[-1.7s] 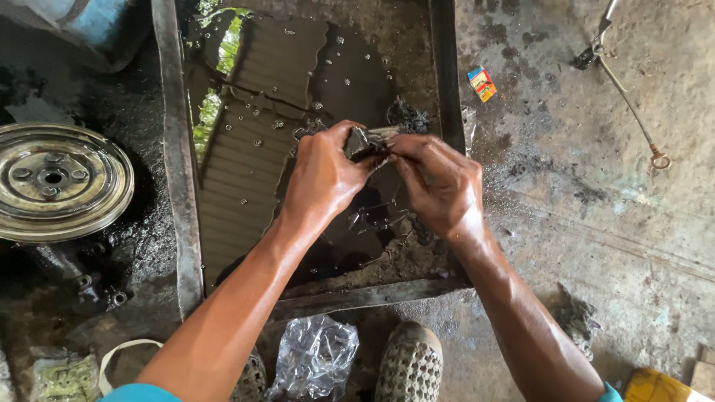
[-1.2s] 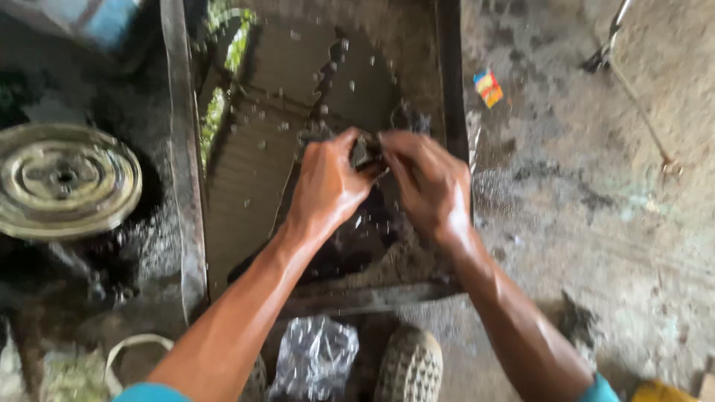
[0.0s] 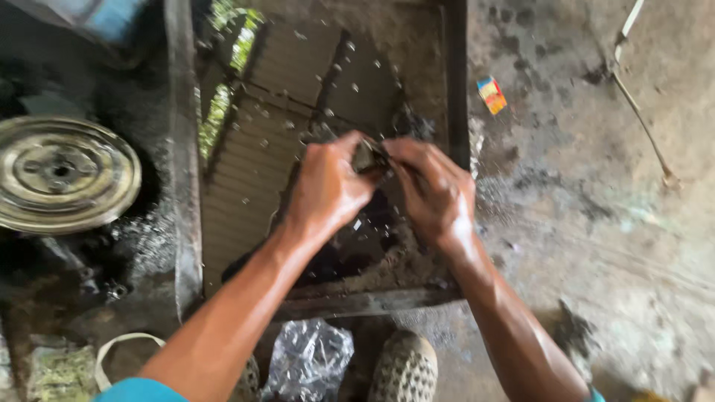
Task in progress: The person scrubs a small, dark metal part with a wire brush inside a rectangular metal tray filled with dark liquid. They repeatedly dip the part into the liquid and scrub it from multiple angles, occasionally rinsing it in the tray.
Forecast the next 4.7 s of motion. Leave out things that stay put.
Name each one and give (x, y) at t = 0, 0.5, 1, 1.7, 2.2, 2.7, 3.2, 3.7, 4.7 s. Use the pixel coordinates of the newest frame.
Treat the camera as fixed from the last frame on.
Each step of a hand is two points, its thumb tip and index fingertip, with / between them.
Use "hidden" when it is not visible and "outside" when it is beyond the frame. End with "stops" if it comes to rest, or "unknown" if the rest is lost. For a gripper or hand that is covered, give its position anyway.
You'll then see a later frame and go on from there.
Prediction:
ribbed metal engine bracket: (368, 157) (366, 156) (369, 172) (403, 191) (419, 188) (415, 188) (388, 183) (336, 175) (324, 180)
small pale-handled wire brush: hidden (392, 148) (396, 163) (457, 157) (467, 163) (456, 161) (415, 185) hidden hidden
left hand: (382, 166)/(372, 151) (376, 168)/(370, 154) (382, 184)/(377, 158) (420, 200)/(413, 154) (432, 194)/(429, 156) (426, 196)/(423, 151) (393, 194)/(401, 159) (361, 189)/(360, 170) (342, 194)/(345, 169)
right hand: (399, 167)/(399, 153) (399, 183)/(398, 171) (393, 201)/(392, 187) (435, 165)/(464, 135) (443, 175)/(483, 140) (430, 177)/(467, 145) (430, 201)/(430, 181) (369, 202)/(365, 181) (363, 221)/(341, 194)

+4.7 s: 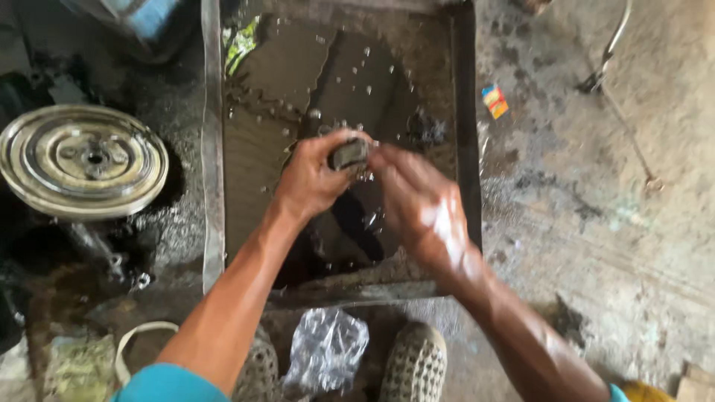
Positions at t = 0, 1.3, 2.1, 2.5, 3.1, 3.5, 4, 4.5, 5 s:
ribbed metal engine bracket: (350, 154) (360, 168) (357, 157) (357, 159) (356, 154) (358, 153) (358, 152) (361, 151) (366, 155)
small pale-handled wire brush: hidden hidden hidden (387, 159) (409, 150) stops
left hand: (367, 168)/(369, 145) (372, 181)/(373, 157) (378, 167)/(375, 145) (373, 174)/(375, 151) (376, 154)/(384, 145) (376, 153)/(385, 142) (376, 149)/(386, 142) (377, 151)/(388, 143) (378, 154)/(387, 150)
right hand: (393, 186)/(376, 158) (390, 175)/(388, 156) (395, 194)/(379, 163) (397, 148)/(396, 134) (407, 147)/(416, 141) (414, 140)/(425, 133) (411, 142)/(421, 135) (404, 141)/(414, 136) (405, 150)/(419, 141)

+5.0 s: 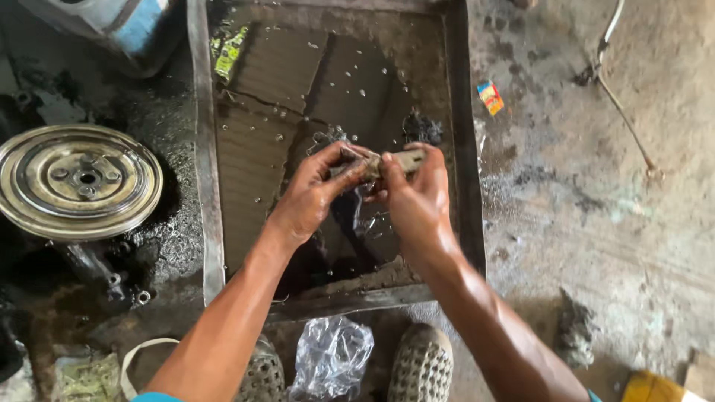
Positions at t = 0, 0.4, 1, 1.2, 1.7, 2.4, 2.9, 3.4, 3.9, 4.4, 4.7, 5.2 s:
ribbed metal engine bracket: (350, 170) (351, 169) (353, 176) (347, 179) (355, 172) (386, 145) (361, 190) (366, 189) (353, 181) (356, 180) (355, 179) (344, 180)
small pale-handled wire brush: (397, 163) (398, 167) (388, 171) (379, 174) (391, 147) (422, 136) (409, 174) (400, 177) (402, 176) (385, 185) (373, 179) (371, 180)
left hand: (362, 169)/(372, 163) (359, 165)/(371, 162) (354, 159)/(367, 164) (346, 157)/(366, 165) (380, 210)/(358, 143) (405, 182)/(395, 125) (359, 230)/(372, 165) (371, 228)/(376, 161) (352, 217)/(354, 162) (358, 214)/(360, 158) (358, 216)/(358, 160) (348, 210)/(343, 154)
right hand: (390, 161)/(405, 150) (395, 162)/(408, 152) (384, 167)/(395, 157) (371, 175)/(391, 159) (376, 162)/(391, 129) (407, 151)/(432, 118) (407, 174)/(405, 173) (389, 175)/(389, 180) (404, 180)/(396, 178) (387, 194)/(397, 186) (377, 184)/(384, 197) (355, 197)/(356, 218)

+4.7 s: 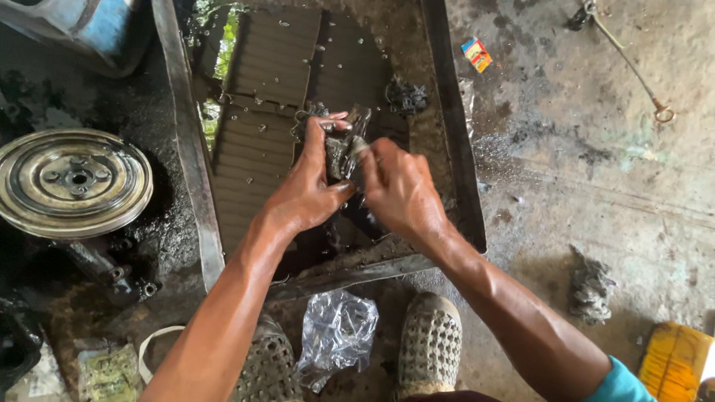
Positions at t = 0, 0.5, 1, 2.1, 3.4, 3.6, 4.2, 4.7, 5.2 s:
ribbed metal engine bracket: (343, 152) (332, 154) (342, 151) (349, 153) (334, 149) (334, 152) (325, 127) (323, 127) (318, 133)
small pale-handled wire brush: (361, 150) (358, 151) (355, 152) (362, 163) (356, 152) (368, 162) (361, 126) (352, 139) (342, 132)
left hand: (351, 189)/(344, 131) (340, 185)/(328, 127) (342, 189)/(337, 129) (365, 184)/(349, 129) (299, 111)/(318, 125) (323, 129)/(322, 139) (322, 142)/(310, 122) (319, 122)/(306, 99) (313, 132)/(297, 113)
right hand: (364, 154)/(374, 167) (345, 170)/(349, 191) (358, 160)/(364, 171) (363, 167)/(381, 177) (345, 157)/(345, 158) (365, 163)/(358, 163) (359, 126)/(356, 121) (351, 132)/(345, 137) (340, 129)/(343, 126)

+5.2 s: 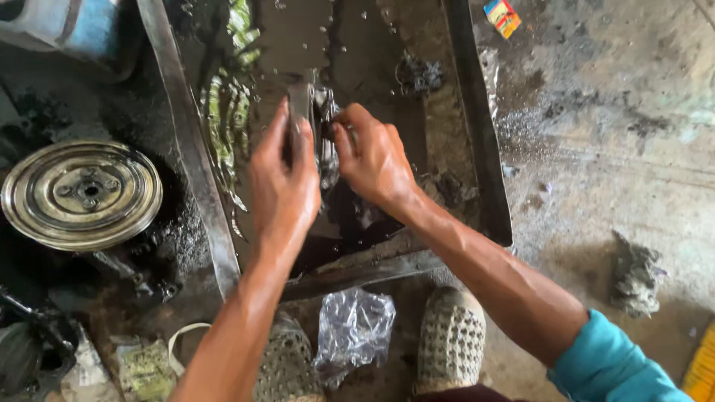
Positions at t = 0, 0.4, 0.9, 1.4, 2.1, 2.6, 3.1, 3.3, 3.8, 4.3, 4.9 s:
ribbed metal engine bracket: (313, 134) (315, 129) (317, 133) (317, 135) (317, 133) (315, 132) (310, 141) (316, 139) (321, 138) (323, 139) (322, 146)
small pale-handled wire brush: (338, 132) (332, 150) (326, 165) (324, 175) (340, 182) (360, 183) (349, 166) (345, 160) (338, 168) (344, 173) (343, 172)
left hand: (305, 135)/(290, 112) (309, 106)/(288, 84) (297, 114)/(297, 92) (305, 119)/(293, 97) (299, 113)/(295, 94) (298, 121)/(298, 107) (297, 137)/(300, 143) (313, 135)/(307, 135) (319, 147)/(313, 141) (320, 150)/(312, 148) (314, 159)/(313, 145)
right hand: (336, 129)/(341, 124) (335, 154)/(335, 146) (334, 174)/(334, 159) (331, 178)/(339, 185) (338, 193)/(351, 196) (363, 182)/(372, 190) (352, 166)/(362, 175) (347, 157)/(356, 156) (341, 165)/(347, 185) (341, 165)/(347, 188) (340, 171)/(351, 182)

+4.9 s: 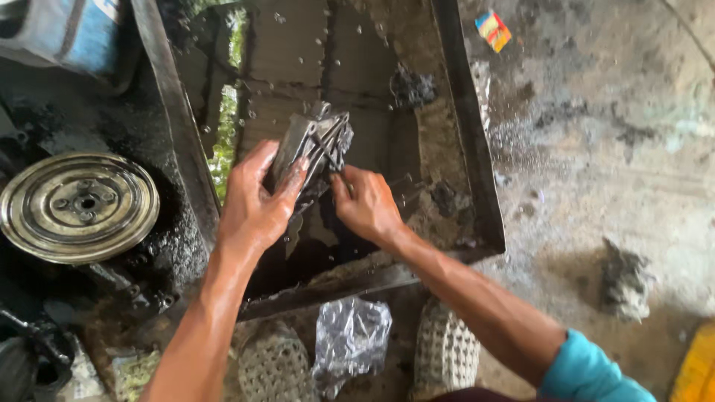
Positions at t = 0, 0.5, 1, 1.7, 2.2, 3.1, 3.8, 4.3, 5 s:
ribbed metal engine bracket: (313, 151) (314, 150) (308, 153) (318, 116) (315, 129) (312, 125) (298, 119) (298, 121) (306, 126)
small pale-handled wire brush: (336, 176) (335, 181) (325, 187) (340, 170) (353, 157) (343, 160) (340, 138) (338, 125) (339, 106)
left hand: (305, 164)/(304, 151) (305, 174)/(299, 171) (301, 171)/(294, 177) (312, 121)/(304, 125) (306, 113)/(294, 126) (304, 112)/(288, 126) (283, 93)/(258, 95) (275, 95)/(256, 109) (273, 108)/(252, 119)
right hand: (333, 175)/(344, 186) (332, 175)/(333, 200) (324, 179)/(332, 202) (340, 160)/(348, 165) (360, 163)/(368, 162) (344, 166)/(352, 162) (341, 147)/(348, 144) (340, 126)/(344, 123) (342, 87)/(354, 91)

